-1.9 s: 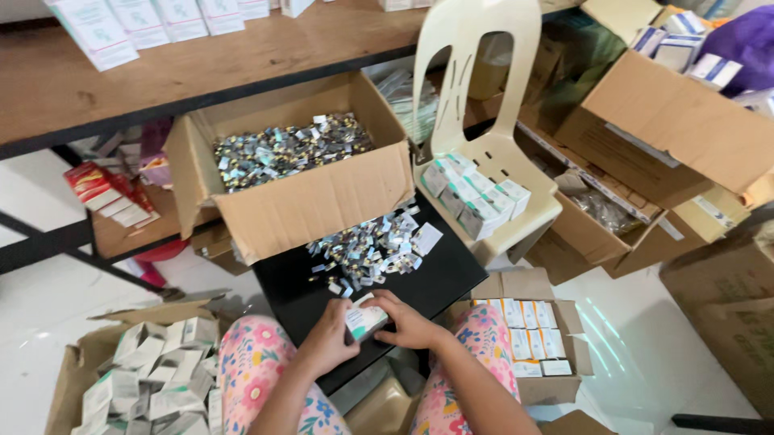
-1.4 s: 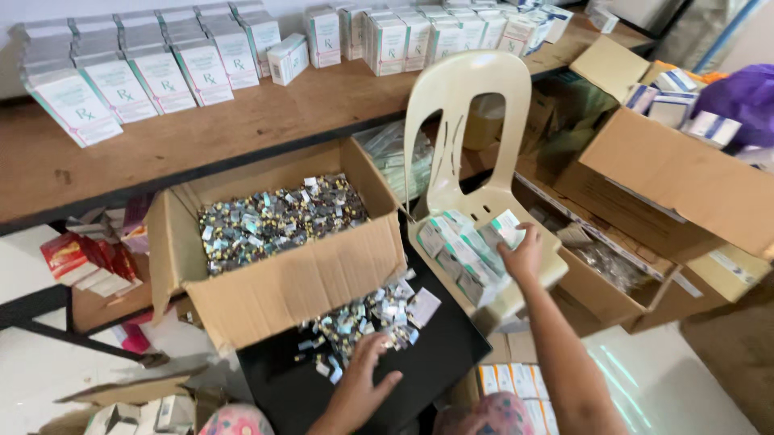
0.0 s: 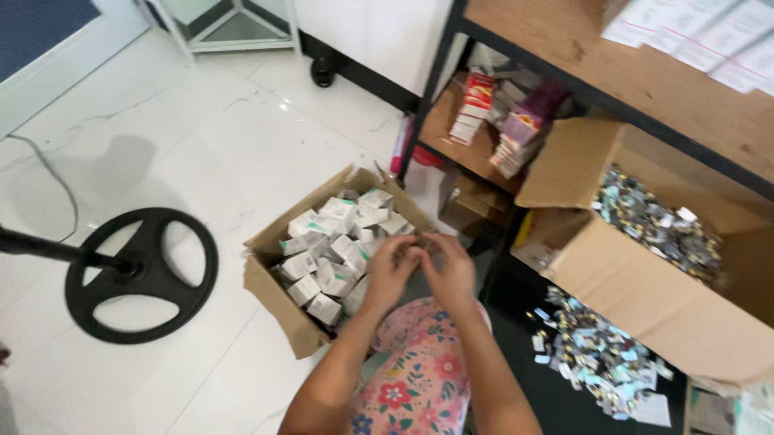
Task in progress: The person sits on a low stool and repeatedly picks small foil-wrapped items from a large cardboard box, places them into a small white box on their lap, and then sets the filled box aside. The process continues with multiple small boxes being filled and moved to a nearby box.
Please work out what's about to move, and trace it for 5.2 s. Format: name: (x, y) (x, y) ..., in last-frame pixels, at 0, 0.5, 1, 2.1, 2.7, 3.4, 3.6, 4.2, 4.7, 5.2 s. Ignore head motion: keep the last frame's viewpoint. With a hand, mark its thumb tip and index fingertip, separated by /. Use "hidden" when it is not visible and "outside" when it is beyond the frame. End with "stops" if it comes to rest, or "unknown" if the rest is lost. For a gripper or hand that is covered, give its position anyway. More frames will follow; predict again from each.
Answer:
small white box with open flaps: hidden hidden (430, 264) outside outside outside outside outside outside outside
left hand: (415, 253)/(411, 243) (341, 219)/(324, 219) (437, 310)/(449, 291) outside outside/(579, 416) outside/(594, 432) outside/(595, 433) outside/(568, 409) outside/(572, 404) (597, 401)/(591, 353)
right hand: (425, 256)/(427, 242) (381, 288)/(385, 278) (423, 284)/(449, 257) outside outside outside outside outside outside outside

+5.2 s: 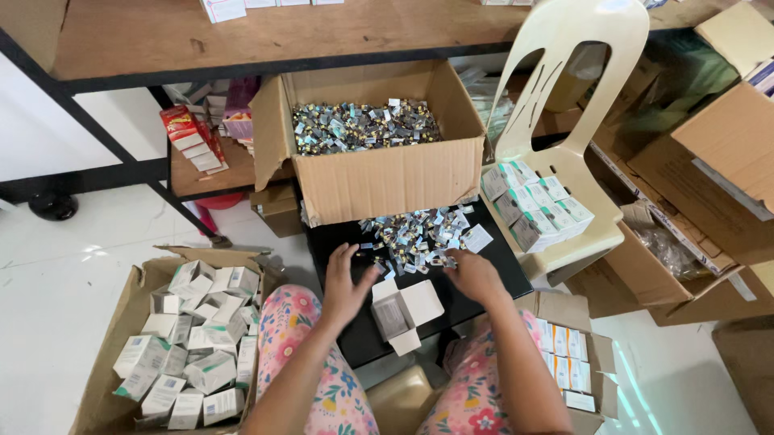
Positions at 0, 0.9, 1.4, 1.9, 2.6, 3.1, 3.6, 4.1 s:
handful of foil-wrapped pills: hidden hidden hidden hidden hidden (341, 123) (369, 102) (436, 185)
handful of foil-wrapped pills: hidden hidden hidden hidden (363, 148) (385, 119) (423, 92) (478, 173)
left hand: (376, 269)/(354, 243) (423, 227)/(419, 216) (382, 158)/(370, 170) (380, 159)/(374, 159) (347, 159)/(349, 149) (352, 131)/(344, 118) (380, 103)/(376, 96) (451, 190)/(449, 181)
right hand: (448, 270)/(449, 255) (433, 225)/(432, 216) (395, 162)/(391, 135) (391, 183)/(366, 153) (373, 163)/(366, 155) (378, 133)/(373, 119) (406, 99)/(412, 85) (460, 183)/(464, 168)

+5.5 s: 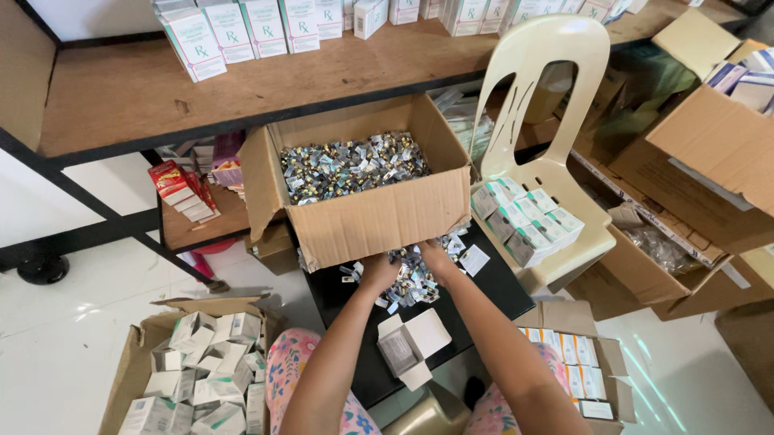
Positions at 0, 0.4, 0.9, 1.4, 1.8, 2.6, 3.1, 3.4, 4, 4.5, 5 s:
left hand: (404, 257)/(393, 234) (391, 259)/(389, 243) (358, 266)/(359, 259) (363, 265)/(362, 261) (363, 266)/(360, 259) (373, 280)/(371, 272) (371, 279)/(368, 271) (378, 284)/(373, 270) (378, 288)/(383, 277) (376, 299)/(371, 288) (381, 308)/(376, 302)
right hand: (415, 236)/(414, 233) (444, 254)/(437, 248) (425, 258)/(424, 256) (410, 252)/(415, 247) (465, 245)/(468, 245) (425, 247)/(431, 240) (471, 244)/(474, 243) (428, 272)/(431, 259) (417, 273)/(416, 260) (442, 294)/(439, 276) (441, 299)/(445, 283)

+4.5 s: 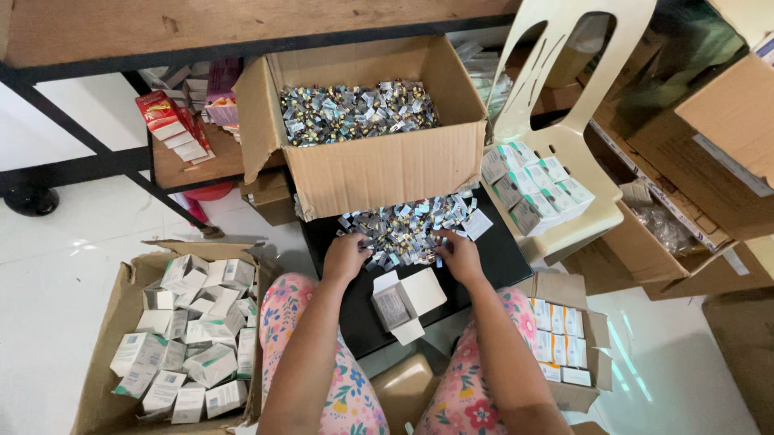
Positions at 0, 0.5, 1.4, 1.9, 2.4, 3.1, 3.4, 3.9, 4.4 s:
small bunch of foil-wrapped pills: hidden hidden hidden hidden hidden (358, 258) (372, 261) (385, 280) (384, 291)
left hand: (372, 253)/(367, 242) (377, 261)/(372, 255) (390, 307)/(387, 298) (381, 326)/(372, 322) (357, 275)/(353, 242) (358, 262)/(359, 249) (377, 269)/(375, 252) (389, 294)/(391, 276) (394, 308)/(391, 290)
right hand: (438, 252)/(437, 233) (438, 256)/(443, 240) (416, 314)/(430, 303) (405, 305)/(403, 298) (438, 273)/(443, 248) (437, 254)/(438, 245) (423, 286)/(423, 277) (412, 306)/(406, 298) (419, 296)/(419, 288)

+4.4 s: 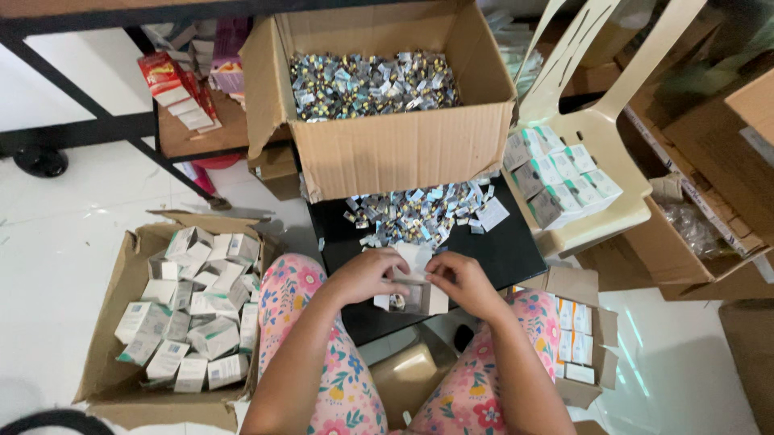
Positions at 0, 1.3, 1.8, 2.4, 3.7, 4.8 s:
small bunch of foil-wrapped pills: hidden (385, 236) (375, 220) (400, 259) stops
left hand: (403, 291)/(401, 272) (382, 245)/(386, 232) (383, 227)/(380, 215) (408, 270)/(409, 258) (404, 282)/(407, 270) (407, 275)/(405, 265)
right hand: (430, 280)/(431, 273) (437, 230)/(439, 224) (427, 273)/(426, 267) (431, 267)/(428, 263) (419, 278)/(423, 276) (426, 279)/(429, 273)

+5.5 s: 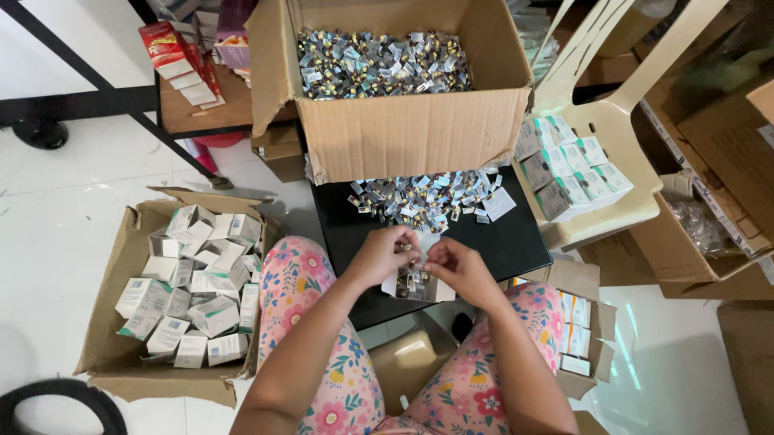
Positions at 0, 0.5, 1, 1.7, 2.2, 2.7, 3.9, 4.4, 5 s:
small bunch of foil-wrapped pills: hidden hidden hidden (396, 196) (406, 244) (405, 249) (407, 261) (424, 271) hidden
left hand: (418, 255)/(414, 247) (426, 274)/(422, 264) (410, 200)/(413, 187) (402, 196)/(400, 183) (408, 246)/(408, 240) (413, 258)/(412, 248) (418, 268)/(416, 258) (430, 282)/(430, 266) (413, 276)/(426, 262)
right hand: (426, 270)/(430, 260) (440, 262)/(442, 256) (424, 207)/(429, 189) (443, 205)/(440, 199) (433, 270)/(430, 263) (433, 276)/(432, 262) (430, 267)/(430, 264) (432, 273)/(434, 264) (441, 259)/(443, 256)

